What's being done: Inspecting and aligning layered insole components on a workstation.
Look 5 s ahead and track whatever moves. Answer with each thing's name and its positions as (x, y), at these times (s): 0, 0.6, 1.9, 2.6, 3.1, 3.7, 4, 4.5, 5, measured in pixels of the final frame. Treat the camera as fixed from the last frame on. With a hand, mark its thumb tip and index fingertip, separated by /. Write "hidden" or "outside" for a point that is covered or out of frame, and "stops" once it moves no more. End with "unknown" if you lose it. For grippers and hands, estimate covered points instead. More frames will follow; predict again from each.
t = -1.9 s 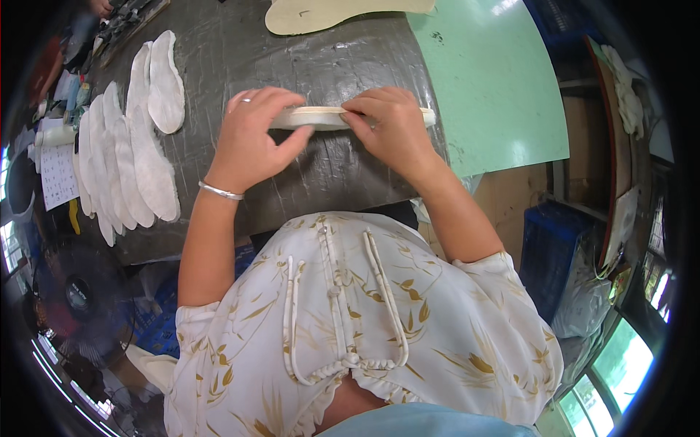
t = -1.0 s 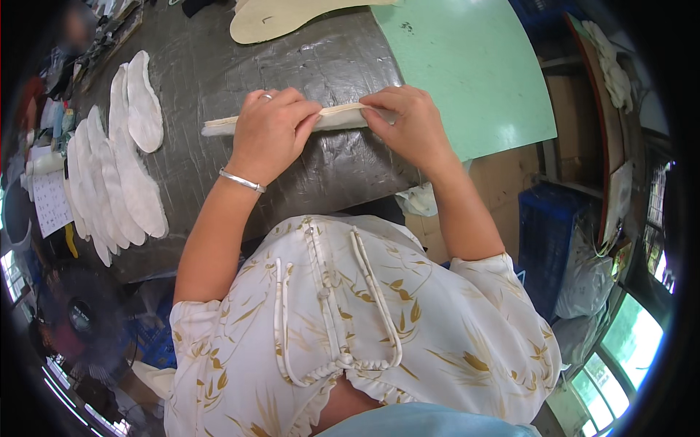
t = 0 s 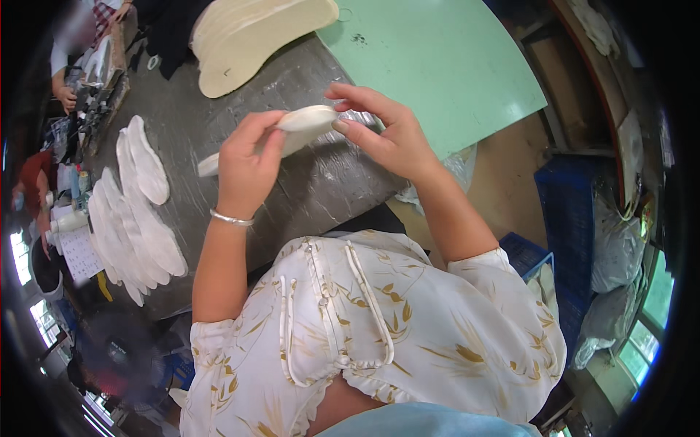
layered fleece and beige insole: (287, 129) (184, 157) (187, 164) (213, 154) (229, 170) (219, 162) (224, 156) (233, 138) (246, 76)
left hand: (282, 133)/(284, 120) (148, 135)/(153, 109) (126, 171)/(127, 167) (169, 165)/(178, 143) (252, 163)/(223, 135) (237, 160)/(234, 142) (226, 158)/(221, 140) (207, 134)/(221, 127) (208, 199)/(196, 192)
right hand: (344, 124)/(334, 97) (182, 114)/(176, 114) (304, 114)/(294, 103) (268, 147)/(266, 138) (280, 159)/(272, 137) (282, 135)/(271, 124) (297, 125)/(287, 90) (291, 134)/(270, 116) (283, 38)/(277, 23)

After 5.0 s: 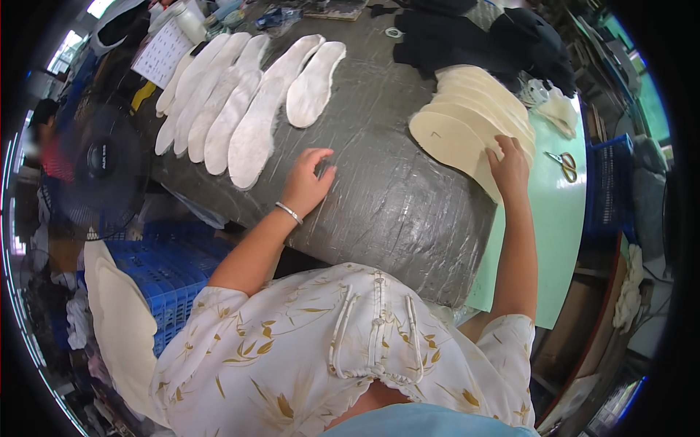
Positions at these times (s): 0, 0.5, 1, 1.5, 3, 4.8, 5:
white fleece insole: (255, 133) (255, 133) (255, 122) (251, 102) (304, 99) (373, 205) (369, 205)
left hand: (332, 169)/(330, 154) (236, 175)/(227, 171) (231, 157)/(229, 151) (241, 159)/(232, 148) (261, 126)/(260, 117) (306, 168)/(308, 163) (297, 171)/(296, 163)
right hand: (490, 150)/(498, 138) (317, 187)/(317, 182) (252, 167)/(257, 158) (255, 83)/(265, 79) (377, 117)/(371, 106) (444, 227)/(439, 231) (447, 225)/(442, 230)

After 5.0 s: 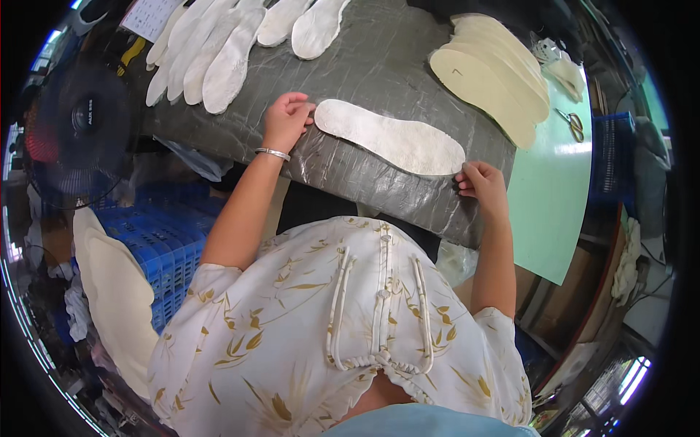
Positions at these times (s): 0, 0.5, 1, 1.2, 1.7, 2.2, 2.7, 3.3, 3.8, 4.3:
white fleece insole: (390, 138) (414, 148) stops
beige flat insole marked L: (122, 304) (122, 304) (122, 304) (113, 282) (116, 288) (38, 257) hidden (551, 150) (451, 127) (422, 159)
left hand: (307, 106)/(305, 99) (241, 162)/(234, 150) (163, 279)/(144, 278) (159, 291)/(142, 292) (105, 294)/(104, 295) unknown
right hand: (468, 165)/(462, 170) (524, 166)/(518, 160) (355, 161)/(349, 151) (350, 161)/(344, 150) (335, 160)/(329, 152) (347, 157)/(343, 147) (311, 110)/(309, 79) (577, 121)/(586, 116) (545, 168)/(551, 158) (503, 218)/(504, 221)

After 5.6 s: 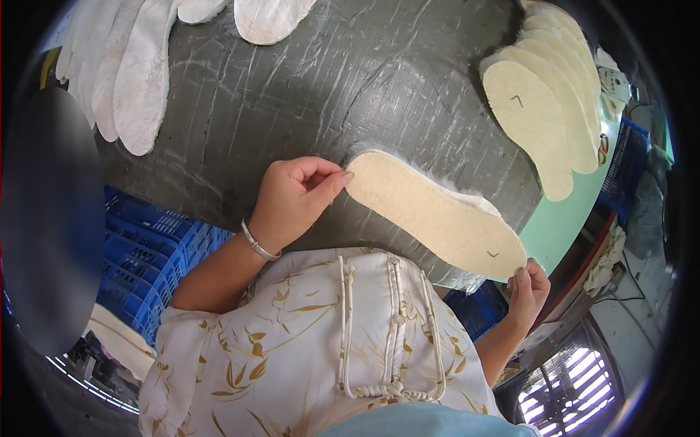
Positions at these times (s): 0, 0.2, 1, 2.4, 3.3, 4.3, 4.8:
white fleece insole: (437, 184) (437, 184) (437, 184) (437, 184) (437, 184) (445, 214) (490, 222)
beige flat insole marked L: (435, 215) (434, 215) (429, 215) (420, 214) (419, 212) (455, 222) (497, 236)
left hand: (346, 177)/(342, 177) (346, 178)/(342, 178) (320, 172)/(316, 170) (291, 164)/(291, 165) (286, 158)/(283, 162) (433, 256)/(486, 222) (483, 239)/(506, 215)
right hand: (521, 269)/(517, 268) (520, 268)/(515, 268) (506, 254)/(502, 250) (489, 246)/(488, 244) (486, 245)/(486, 246) (496, 234)/(487, 233) (528, 248)/(530, 231)

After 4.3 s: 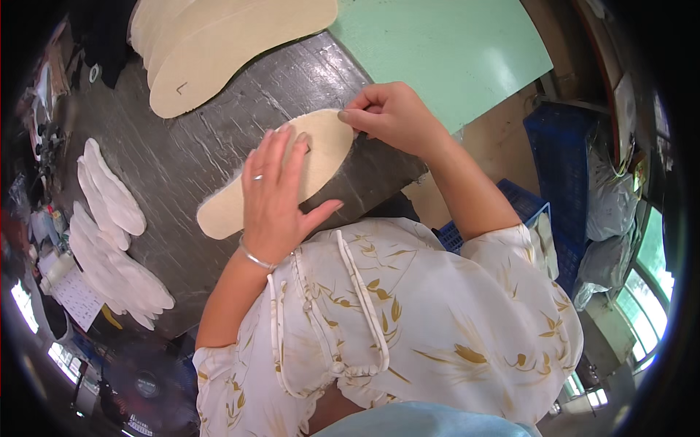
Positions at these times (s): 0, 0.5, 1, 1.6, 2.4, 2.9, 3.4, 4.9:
white fleece insole: (282, 173) (261, 154) (222, 199) (170, 282) (251, 323) (195, 312) (171, 289) (186, 241)
beige flat insole marked L: (279, 175) (243, 175) (203, 217) (119, 314) (172, 343) (147, 338) (144, 312) (172, 243)
left hand: (326, 200)/(295, 140) (262, 178)/(244, 146) (212, 240)/(191, 210) (120, 320)/(120, 287) (191, 344)/(175, 335) (153, 342)/(140, 332) (139, 333)/(125, 313) (98, 296)/(95, 272)
right hand: (344, 116)/(352, 121) (302, 116)/(280, 109) (243, 186)/(219, 180) (175, 318)/(142, 351) (213, 329)/(185, 373) (193, 340)/(147, 353) (192, 319)/(136, 309) (290, 228)/(263, 179)

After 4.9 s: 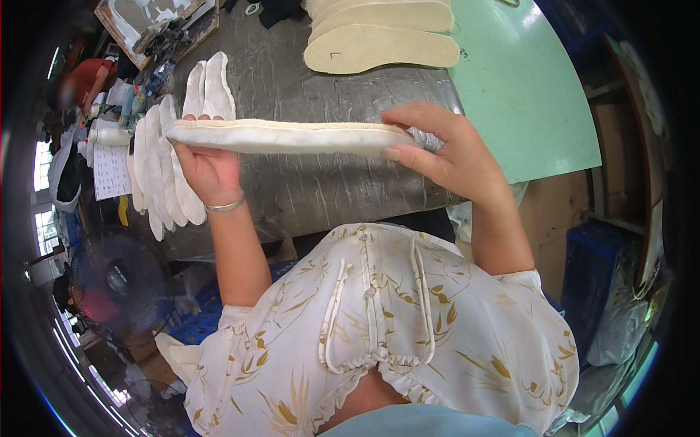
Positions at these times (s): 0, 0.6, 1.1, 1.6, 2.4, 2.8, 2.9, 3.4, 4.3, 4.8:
white fleece insole: (290, 141) (274, 147) (348, 92) (328, 104) (332, 157) (334, 169) (343, 173) (358, 151) (358, 173) (356, 164)
beige flat insole marked L: (290, 126) (274, 134) (343, 99) (312, 110) (328, 147) (330, 160) (334, 154) (341, 156) (354, 158) (351, 149)
left hand: (170, 139)/(186, 119) (167, 144)/(181, 131) (259, 75)/(293, 68) (273, 100)/(322, 75) (312, 189)/(303, 149) (296, 188)/(290, 170) (296, 186)/(291, 168) (347, 185)/(327, 144) (289, 180)/(291, 164) (288, 170)/(287, 156)
right hand: (391, 155)/(388, 117) (348, 145)/(345, 136) (368, 105)/(358, 116) (349, 122)/(339, 120) (379, 132)/(373, 126) (408, 138)/(403, 133) (411, 133)/(406, 131) (326, 184)/(321, 142) (450, 148)/(440, 136) (453, 142)/(443, 130)

